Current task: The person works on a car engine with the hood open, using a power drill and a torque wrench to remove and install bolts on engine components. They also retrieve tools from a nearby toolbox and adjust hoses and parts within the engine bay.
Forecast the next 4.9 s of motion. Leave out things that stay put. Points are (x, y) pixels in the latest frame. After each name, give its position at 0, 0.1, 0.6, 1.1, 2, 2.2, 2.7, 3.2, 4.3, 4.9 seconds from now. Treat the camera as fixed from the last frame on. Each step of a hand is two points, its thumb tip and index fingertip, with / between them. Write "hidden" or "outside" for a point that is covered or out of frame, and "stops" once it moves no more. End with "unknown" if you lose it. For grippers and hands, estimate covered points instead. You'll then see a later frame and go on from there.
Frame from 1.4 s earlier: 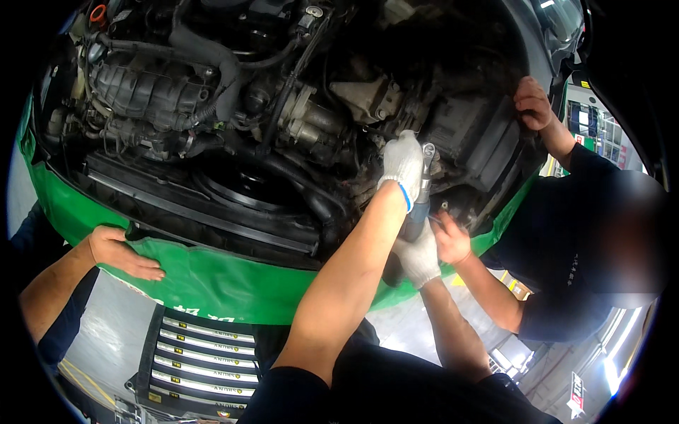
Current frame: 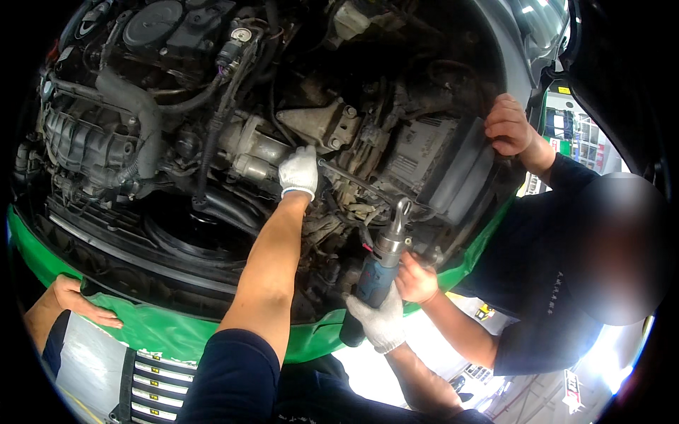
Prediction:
blue cordless ratchet wrench: (380, 270) (380, 275) (402, 302) (412, 328) (415, 369) (407, 364) (392, 355) (381, 349) (374, 337) (373, 337)
long chrome extension bar with socket: (358, 181) (360, 183) (384, 203) (388, 223) (413, 283) (399, 279) (371, 276) (342, 286) (335, 278) (336, 277)
left hand: (308, 159)/(308, 155) (308, 158)/(308, 155) (307, 158)/(305, 157) (310, 156)/(299, 149) (343, 213)/(339, 207) (334, 193)/(329, 189) (298, 159)/(294, 146) (302, 148)/(308, 134) (302, 147)/(306, 139) (305, 152)/(308, 142)
right hand: (347, 298)/(367, 275) (347, 298)/(366, 276) (365, 327)/(377, 301) (376, 350)/(387, 324) (385, 387)/(391, 364) (377, 384)/(382, 362) (356, 380)/(358, 359) (402, 265)/(398, 260) (404, 264)/(395, 253) (406, 268)/(393, 253)

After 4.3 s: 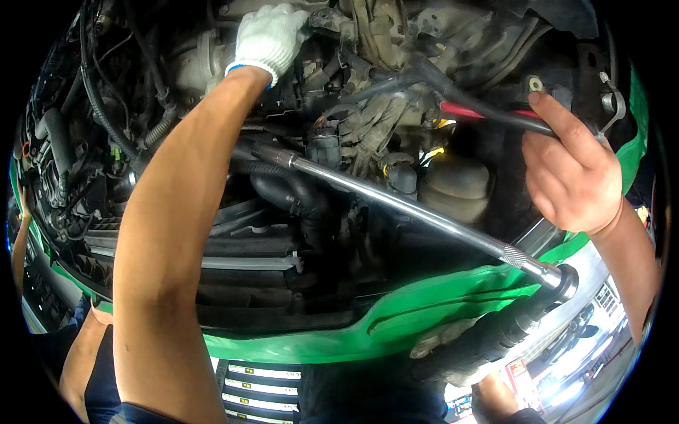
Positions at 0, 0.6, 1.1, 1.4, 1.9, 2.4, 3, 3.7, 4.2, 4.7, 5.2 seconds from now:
left hand: (297, 33)/(296, 22) (302, 36)/(299, 23) (295, 30)/(291, 25) (302, 33)/(302, 14) (297, 29)/(303, 10) (302, 33)/(301, 13) (296, 32)/(296, 18) (298, 30)/(301, 12) (300, 30)/(295, 16) (298, 30)/(298, 12) (285, 26)/(302, 13)
right hand: (543, 146)/(516, 118) (548, 155)/(512, 119) (544, 158)/(513, 120) (546, 162)/(513, 125) (546, 162)/(514, 126) (546, 163)/(514, 129) (546, 162)/(514, 130) (549, 165)/(520, 135) (555, 164)/(527, 136) (551, 157)/(519, 127) (552, 168)/(524, 138)

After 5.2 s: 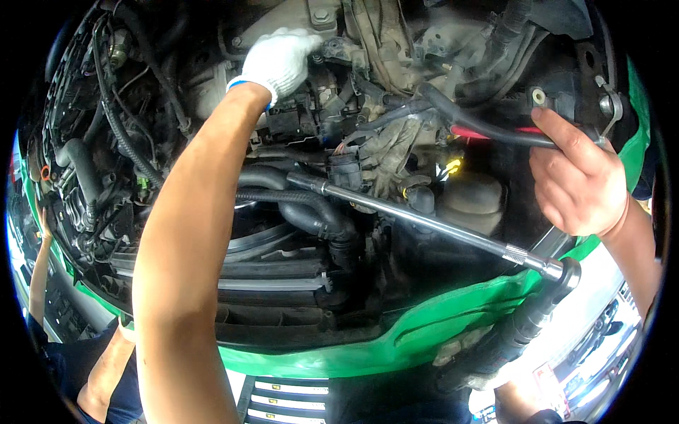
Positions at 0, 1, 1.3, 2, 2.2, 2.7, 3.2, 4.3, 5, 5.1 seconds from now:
blue cordless ratchet wrench: (512, 334) (520, 313) (476, 398) outside outside outside outside stops
long chrome extension bar with socket: (426, 220) (420, 169) (297, 406) outside (352, 421) (355, 422) outside stops
left hand: (300, 54)/(315, 41) outside outside outside outside outside outside (364, 423)/outside (346, 419)/(339, 418) (344, 420)/(340, 418)
right hand: (559, 178)/(531, 152) (476, 380)/(483, 334) outside/(437, 419) outside outside outside outside outside outside/(320, 420) (330, 419)/(318, 404)

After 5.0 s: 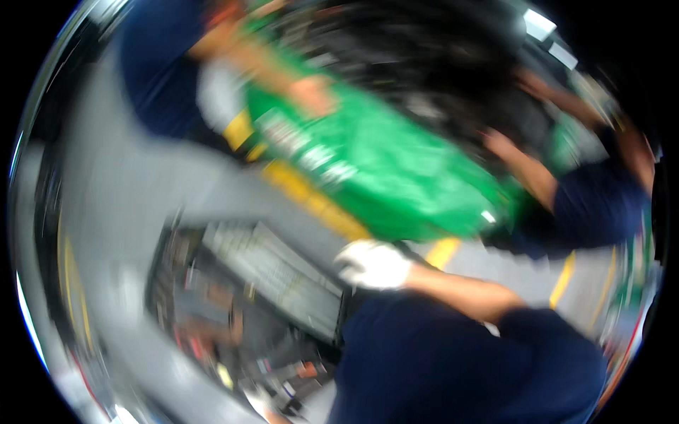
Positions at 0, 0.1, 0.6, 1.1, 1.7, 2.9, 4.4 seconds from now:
tool drawer of large sockets: (261, 294) (261, 294) (261, 294) (261, 294) (253, 284) (259, 262) (239, 269)
tool drawer of wrenches: (269, 286) (269, 286) (269, 286) (269, 286) (269, 286) hidden (284, 247)
left hand: (256, 380)/(245, 377) (256, 377)/(249, 377) (283, 383)/(277, 383) (237, 274)/(221, 266) (236, 284)/(226, 272) (235, 283)/(219, 270) (234, 278)/(219, 267)
right hand: (347, 277)/(342, 263) (370, 246)/(366, 233) (321, 252)/(319, 249) (248, 258)/(250, 256) (201, 242)/(206, 246) (270, 237)/(272, 237) (287, 208)/(292, 197)

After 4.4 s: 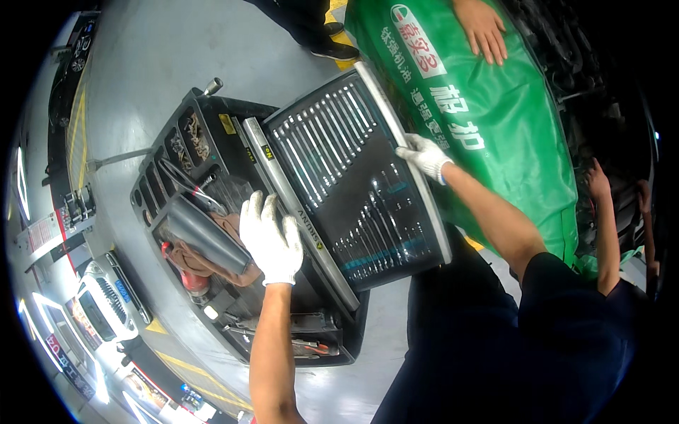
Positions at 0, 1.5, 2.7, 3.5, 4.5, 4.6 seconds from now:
tool drawer of wrenches: (355, 180) hidden hidden hidden (314, 209) (314, 209)
tool drawer of bits and small sockets: hidden (356, 196) (298, 235) stops
right hand: (396, 151)/(404, 136) (412, 129)/(417, 115) (280, 149)/(283, 133) (356, 176)/(377, 173) (354, 174)/(364, 172) (346, 176)/(356, 173)

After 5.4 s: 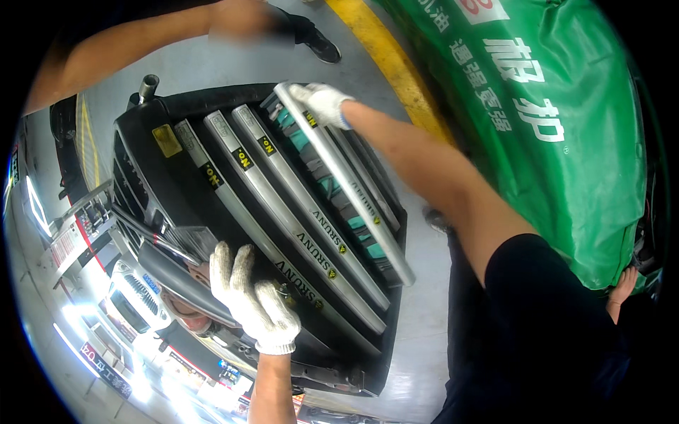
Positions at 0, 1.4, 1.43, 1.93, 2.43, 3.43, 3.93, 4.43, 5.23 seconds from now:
tool drawer of pliers and screwdrivers: (337, 188) (391, 163) stops
small green-and-black screwdriver: hidden (285, 139) (285, 139) (285, 139) (285, 139) (285, 139) (289, 139) (294, 139) (422, 246)
right hand: (288, 88)/(295, 97) (385, 115)/(382, 107) (381, 119)/(379, 107) (306, 151)/(310, 120) (306, 162)/(316, 142) (323, 175)/(317, 166) (308, 142)/(303, 138) (307, 142)/(302, 140) (417, 259)/(411, 260)

